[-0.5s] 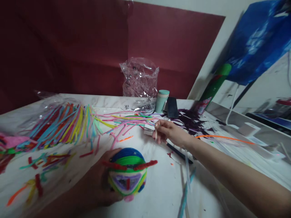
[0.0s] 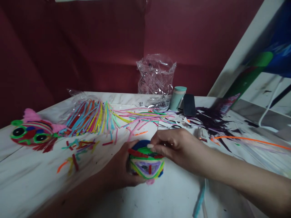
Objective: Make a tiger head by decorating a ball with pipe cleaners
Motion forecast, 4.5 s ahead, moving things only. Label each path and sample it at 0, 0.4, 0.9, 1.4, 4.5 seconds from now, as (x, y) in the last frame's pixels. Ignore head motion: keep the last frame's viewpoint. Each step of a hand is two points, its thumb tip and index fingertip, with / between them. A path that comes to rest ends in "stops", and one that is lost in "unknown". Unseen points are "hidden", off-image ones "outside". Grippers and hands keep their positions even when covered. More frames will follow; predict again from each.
left hand: (144, 182)/(140, 142) (145, 182)/(141, 144) (146, 180)/(141, 143) (146, 179)/(141, 142) (80, 136)/(80, 141)
right hand: (152, 147)/(154, 152) (152, 152)/(152, 160) (159, 151)/(153, 155) (154, 157)/(158, 162) (161, 161)/(152, 143)

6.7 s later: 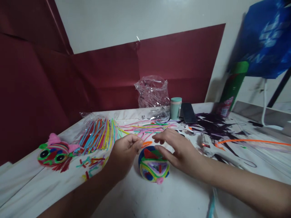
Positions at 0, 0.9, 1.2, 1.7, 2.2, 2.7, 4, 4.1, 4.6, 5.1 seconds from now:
multicolored pipe cleaner ball with red ears: (154, 163) (155, 163) (155, 162) (154, 162) (154, 161) (153, 162) (147, 165) (148, 166) (145, 165) (144, 166)
short orange pipe cleaner piece: (147, 144) (158, 155) (157, 155) (158, 155) (156, 154) (155, 155) (151, 167) (151, 167) (148, 166) (148, 168)
left hand: (142, 142)/(141, 150) (159, 171)/(155, 153) (158, 170)/(155, 153) (156, 169)/(155, 156) (155, 169)/(154, 155) (155, 171)/(149, 148) (148, 167)/(148, 151) (149, 169)/(148, 151) (147, 167)/(146, 150) (145, 170)/(144, 151)
right hand: (157, 144)/(153, 143) (164, 153)/(163, 157) (163, 154)/(162, 157) (166, 155)/(162, 157) (165, 157)/(161, 159) (164, 159)/(160, 161) (159, 167)/(155, 170) (158, 168)/(155, 172) (165, 156)/(159, 155) (161, 181)/(151, 159)

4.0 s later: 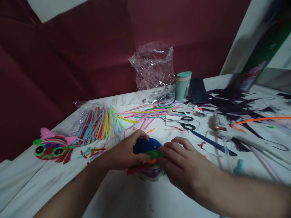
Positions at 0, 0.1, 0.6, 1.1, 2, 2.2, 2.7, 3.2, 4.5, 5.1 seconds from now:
multicolored pipe cleaner ball with red ears: (149, 159) (149, 159) (146, 159) (145, 160) (142, 164) (142, 165) (142, 165) (144, 164) (139, 160) (134, 155)
short orange pipe cleaner piece: (153, 162) (153, 162) (149, 159) (149, 162) (146, 168) (146, 169) (148, 167) (149, 162) (142, 156) (141, 154)
left hand: (150, 161)/(149, 142) (151, 163)/(149, 142) (148, 162)/(147, 141) (146, 166)/(145, 142) (137, 173)/(144, 145) (141, 178)/(147, 146) (140, 174)/(147, 146) (147, 169)/(148, 145) (141, 152)/(144, 141) (125, 170)/(139, 147)
right hand: (163, 162)/(159, 165) (162, 163)/(158, 167) (171, 152)/(163, 151) (166, 176)/(153, 151) (158, 167)/(151, 154) (158, 168)/(150, 155) (157, 167)/(152, 156) (159, 165)/(153, 149) (151, 163)/(149, 164) (145, 155)/(144, 156)

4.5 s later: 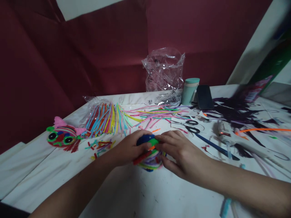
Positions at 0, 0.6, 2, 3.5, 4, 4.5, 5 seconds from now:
multicolored pipe cleaner ball with red ears: (149, 152) (144, 148) (145, 154) (145, 154) (149, 153) (146, 151) (145, 152)
short orange pipe cleaner piece: (152, 148) (150, 148) (139, 141) (160, 164) (167, 153) (156, 151) (150, 152)
left hand: (152, 145)/(154, 136) (136, 160)/(150, 140) (131, 141)/(136, 142) (151, 165)/(153, 173) (149, 173)/(148, 142) (147, 164)/(139, 138) (147, 165)/(139, 138)
right hand: (161, 155)/(159, 157) (154, 149)/(153, 150) (142, 142)/(144, 149) (175, 168)/(169, 169) (177, 150)/(177, 156) (163, 146)/(163, 151) (156, 148)/(156, 152)

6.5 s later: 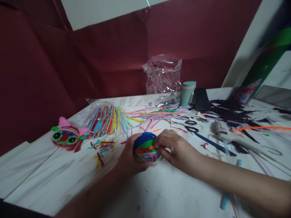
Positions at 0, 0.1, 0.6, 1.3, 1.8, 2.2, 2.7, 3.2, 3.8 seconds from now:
multicolored pipe cleaner ball with red ears: (147, 149) (147, 149) (147, 149) (146, 147) (143, 144) (146, 146) (149, 149) (152, 150) (159, 154)
short orange pipe cleaner piece: (152, 147) (153, 147) (153, 145) (150, 146) (151, 137) (152, 143) (157, 149) (161, 151) (171, 162)
left hand: (151, 162)/(142, 136) (151, 163)/(142, 136) (150, 161)/(141, 135) (149, 160)/(141, 135) (146, 154)/(136, 132) (149, 159)/(139, 133) (152, 163)/(142, 135) (155, 165)/(145, 137) (159, 169)/(157, 144)
right hand: (159, 146)/(155, 150) (157, 145)/(155, 150) (161, 141)/(157, 144) (157, 151)/(155, 155) (183, 145)/(174, 144) (174, 183)/(170, 191) (173, 187)/(169, 194) (180, 183)/(170, 182) (175, 160)/(173, 165)

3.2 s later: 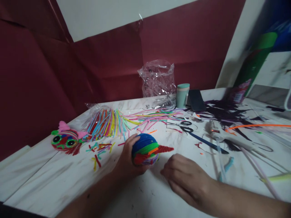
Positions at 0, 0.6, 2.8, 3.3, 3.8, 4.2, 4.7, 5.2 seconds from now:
multicolored pipe cleaner ball with red ears: (145, 150) (151, 153) hidden (139, 144) (139, 144) (147, 148) stops
short orange pipe cleaner piece: (153, 151) (161, 160) (174, 153) stops
white hot glue gun: (218, 132) (218, 132) (226, 124) (230, 121) (235, 117) (239, 114) (211, 122) (211, 124)
left hand: (149, 165)/(138, 138) (153, 169)/(149, 143) unknown
right hand: (168, 178)/(160, 179) (166, 158)/(165, 163) (222, 125)/(223, 122) unknown

